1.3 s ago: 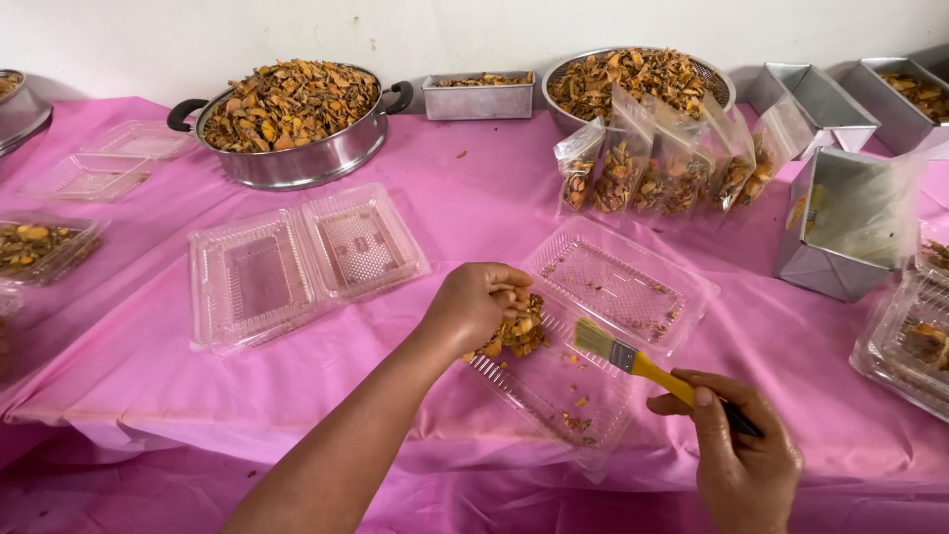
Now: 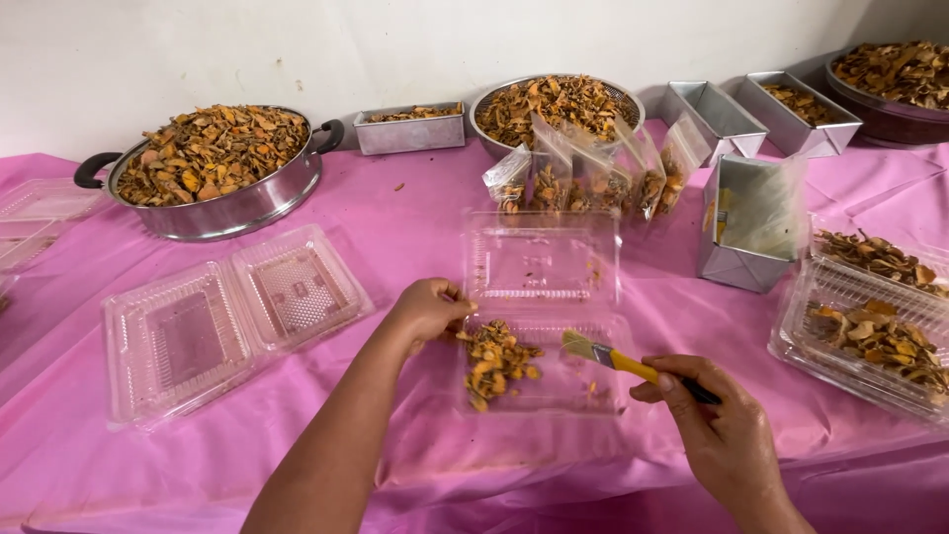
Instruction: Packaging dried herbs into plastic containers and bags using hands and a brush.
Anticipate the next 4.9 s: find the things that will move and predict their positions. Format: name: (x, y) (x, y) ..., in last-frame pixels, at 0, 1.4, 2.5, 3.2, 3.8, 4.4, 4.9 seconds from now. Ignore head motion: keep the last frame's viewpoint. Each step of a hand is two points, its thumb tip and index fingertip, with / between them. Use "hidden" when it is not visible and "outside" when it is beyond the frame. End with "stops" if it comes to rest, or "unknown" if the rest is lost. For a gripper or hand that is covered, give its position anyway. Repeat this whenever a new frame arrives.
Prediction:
clear plastic clamshell container: (541, 311) (466, 328) stops
yellow-handled brush: (635, 366) (522, 324) stops
small clear zip bag: hidden hidden (650, 280) (552, 317) (453, 349) (348, 356) (431, 323)
left hand: (475, 308)/(467, 308) (512, 334)/(521, 315) (621, 367)/(589, 227) (595, 392)/(557, 262) (562, 394)/(572, 282) (460, 385)/(465, 262) (473, 356)/(472, 254)
right hand: (664, 379)/(652, 364) (790, 236)/(775, 204) (727, 291)/(709, 256) (598, 308)/(571, 278) (543, 334)/(532, 298) (546, 393)/(515, 366) (537, 338)/(515, 317)

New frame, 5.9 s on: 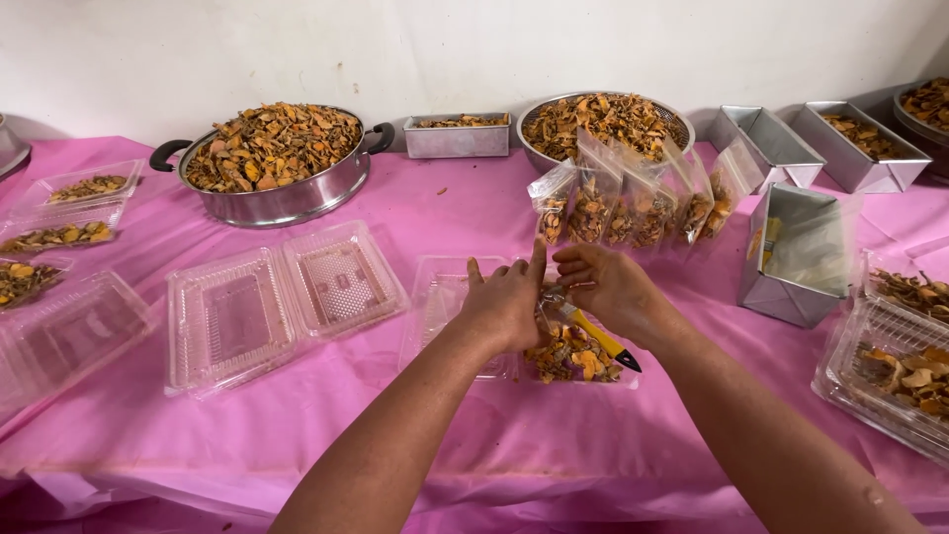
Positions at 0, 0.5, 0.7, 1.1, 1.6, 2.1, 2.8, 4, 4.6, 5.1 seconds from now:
yellow-handled brush: (590, 328) (590, 328) (590, 328) (590, 328) (590, 328) (590, 328) (581, 306) (633, 307) stops
small clear zip bag: (486, 306) (505, 266) (492, 247) (453, 300) (481, 308) (513, 283) (499, 264) (449, 300) (444, 310) (444, 308)
left hand: (534, 327)/(536, 241) (552, 286)/(474, 181) (544, 282)/(451, 166) (496, 325)/(503, 220) (528, 329)/(548, 245) (565, 307)/(499, 191) (527, 295)/(463, 173) (517, 328)/(524, 214) (502, 341)/(506, 243) (496, 343)/(502, 245)
right hand: (572, 306)/(554, 258) (602, 249)/(597, 210) (562, 341)/(542, 310) (552, 344)/(533, 322) (549, 318)/(540, 275) (584, 247)/(577, 218) (591, 327)/(585, 297) (587, 365)/(560, 322) (563, 350)/(537, 327) (553, 352)/(542, 336)

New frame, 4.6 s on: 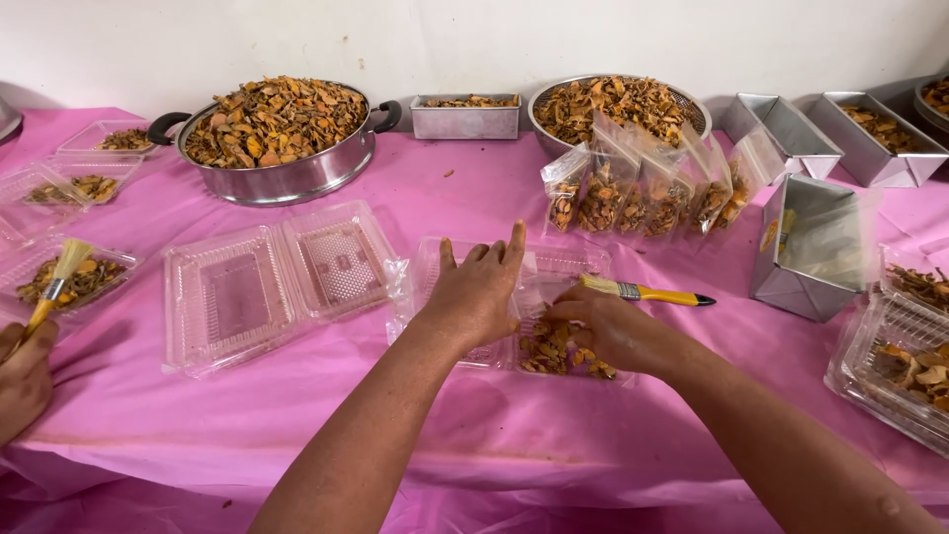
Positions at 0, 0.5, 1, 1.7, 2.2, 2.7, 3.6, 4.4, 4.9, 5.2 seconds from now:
small clear zip bag: (452, 297) (452, 294) (484, 288) (519, 246) (535, 284) (538, 296) (491, 266) (488, 274) (502, 287) (536, 281)
left hand: (512, 329)/(518, 229) (506, 331)/(514, 231) (541, 323)/(535, 219) (564, 281)/(478, 169) (541, 275)/(544, 170) (511, 319)/(595, 220) (508, 338)/(488, 240) (489, 322)/(486, 235) (504, 337)/(507, 249) (543, 347)/(528, 247)
right hand: (572, 340)/(546, 316) (561, 341)/(549, 325) (550, 269)/(546, 250) (547, 203)/(532, 199) (554, 216)/(542, 213) (569, 186)/(535, 185) (569, 298)/(549, 289) (555, 370)/(545, 370) (589, 287)/(584, 271) (569, 264)/(563, 241)

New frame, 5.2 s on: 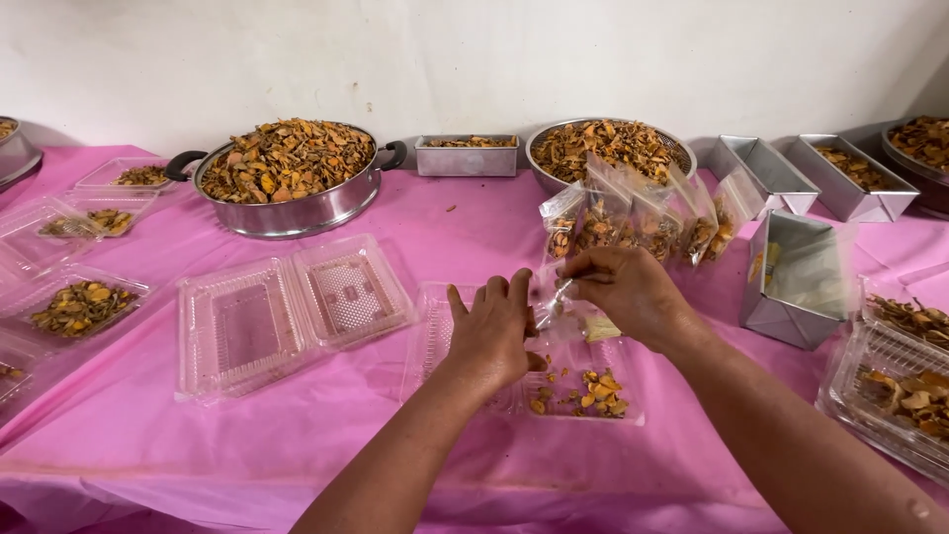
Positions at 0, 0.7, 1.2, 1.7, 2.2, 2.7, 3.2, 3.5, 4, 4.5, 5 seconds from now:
small clear zip bag: (534, 309) (526, 289) (478, 314) (481, 320) (531, 306) (470, 258) (493, 298) (503, 312) (497, 321) (499, 328) (522, 328)
portion of dried orange herb slices: (584, 395) (584, 395) (584, 395) (584, 395) (584, 395) (489, 281) (493, 303) hidden hidden hidden hidden
left hand: (542, 373)/(526, 277) (567, 308)/(510, 216) (503, 350)/(505, 263) (501, 344)/(513, 274) (551, 344)/(524, 257) (491, 273)/(453, 202) (517, 333)/(492, 234) (526, 342)/(511, 245) (530, 359)/(528, 266) (528, 366)/(535, 278) (540, 364)/(546, 276)
right hand: (565, 293)/(559, 272) (538, 270)/(529, 261) (623, 409)/(570, 377) (577, 377)/(562, 365) (557, 298)/(543, 285) (576, 353)/(555, 330) (546, 418)/(535, 394) (551, 396)/(553, 388) (633, 401)/(602, 389) (587, 409)/(561, 404) (597, 378)/(584, 366)

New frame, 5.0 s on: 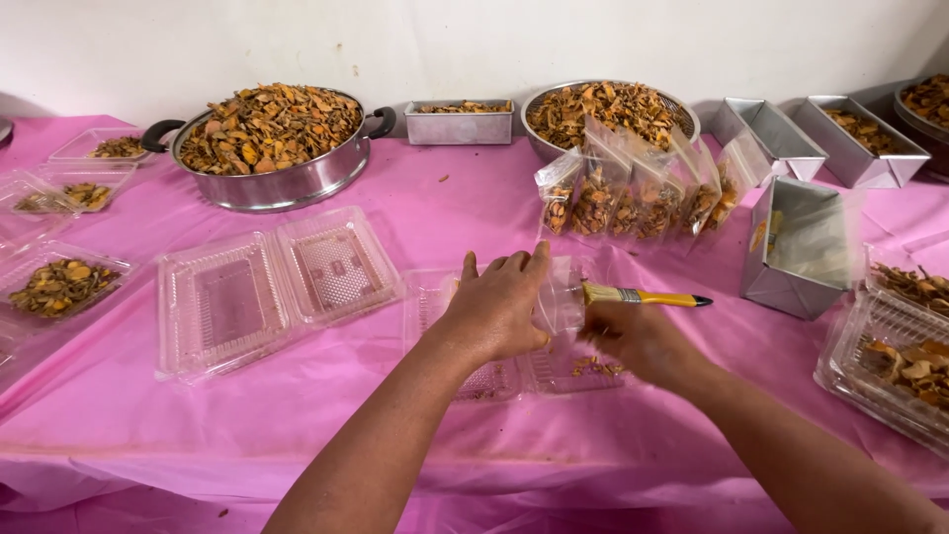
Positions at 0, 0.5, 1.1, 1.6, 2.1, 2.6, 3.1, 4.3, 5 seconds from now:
small clear zip bag: (519, 301) (552, 266) (490, 250) (518, 292) (559, 276) (500, 242) (531, 265) (554, 277) (619, 239)
portion of dried orange herb slices: hidden (549, 281) (492, 275) (494, 272) (496, 270) (497, 268) (520, 282) (549, 290) (621, 261)
left hand: (537, 338)/(544, 247) (583, 317)/(548, 226) (534, 273)/(476, 180) (536, 333)/(539, 237) (586, 320)/(550, 225) (538, 269)/(493, 180) (564, 306)/(529, 203) (594, 327)/(561, 218) (579, 231)/(574, 213)
right hand: (595, 351)/(582, 340) (573, 259)/(563, 234) (640, 378)/(583, 373) (602, 361)/(597, 361) (574, 246)/(574, 233) (611, 340)/(600, 316) (598, 346)/(575, 304) (630, 248)/(631, 233) (652, 185)/(635, 186)

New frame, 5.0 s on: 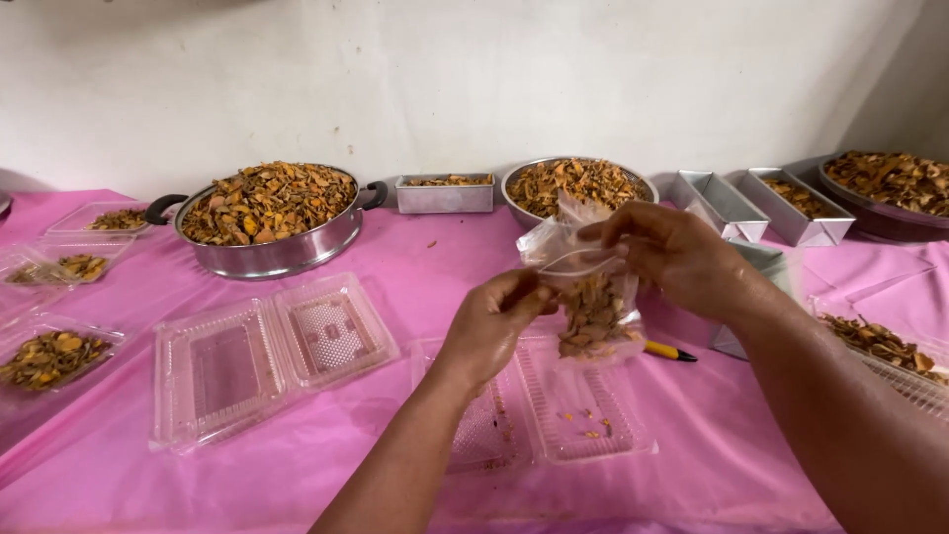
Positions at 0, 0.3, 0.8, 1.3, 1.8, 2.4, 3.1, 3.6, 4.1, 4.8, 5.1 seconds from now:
small clear zip bag: (590, 297) (566, 313) (575, 288) (553, 299) (558, 282) (558, 274) (564, 281) (551, 285) (544, 275) (505, 239) (496, 255)
portion of dried orange herb slices: (593, 316) (560, 330) (572, 301) (530, 318) (554, 303) (553, 290) (561, 297) (543, 300) (533, 293) (500, 262) (491, 266)
left hand: (555, 291)/(550, 275) (547, 281)/(546, 274) (551, 250)/(551, 245) (560, 279)/(571, 274) (542, 254)/(545, 245) (542, 248)/(546, 240) (562, 256)/(565, 257) (548, 244)/(549, 243) (524, 233)/(532, 218) (410, 174)/(412, 157) (448, 198)/(453, 179)
right hand: (614, 250)/(600, 252) (606, 262)/(586, 264) (590, 236)/(590, 235) (572, 320)/(511, 326) (591, 242)/(582, 234) (573, 248)/(582, 192) (571, 260)/(566, 261) (584, 252)/(585, 254) (601, 249)/(600, 229) (540, 221)/(542, 219) (509, 233)/(508, 223)

